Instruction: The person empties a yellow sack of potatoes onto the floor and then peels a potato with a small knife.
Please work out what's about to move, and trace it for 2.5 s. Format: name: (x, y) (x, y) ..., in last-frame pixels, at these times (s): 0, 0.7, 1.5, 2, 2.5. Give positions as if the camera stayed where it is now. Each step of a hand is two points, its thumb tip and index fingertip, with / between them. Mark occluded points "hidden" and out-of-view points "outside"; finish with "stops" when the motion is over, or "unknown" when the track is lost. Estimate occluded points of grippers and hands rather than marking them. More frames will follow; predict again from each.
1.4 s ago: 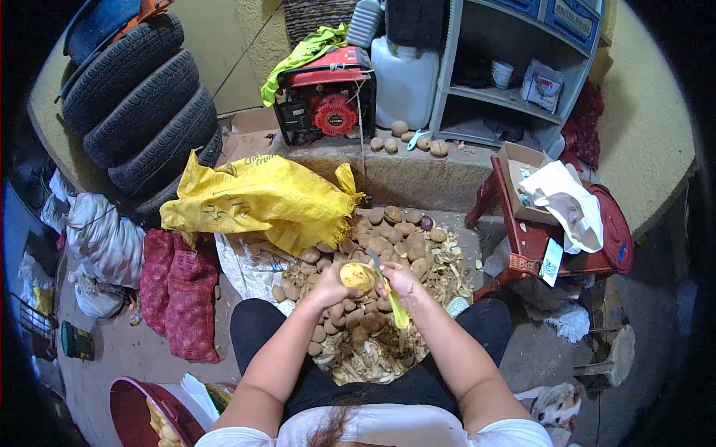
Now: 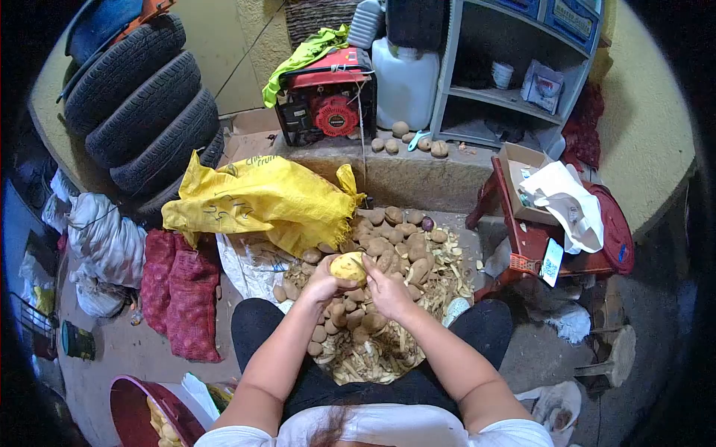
small knife with yellow-green handle: (368, 272) (372, 265) (376, 259) (368, 270) (367, 273)
right hand: (370, 279)/(367, 256) (372, 285)/(367, 258) (384, 263)/(387, 259) (373, 275)/(379, 275) (370, 276)/(375, 278)

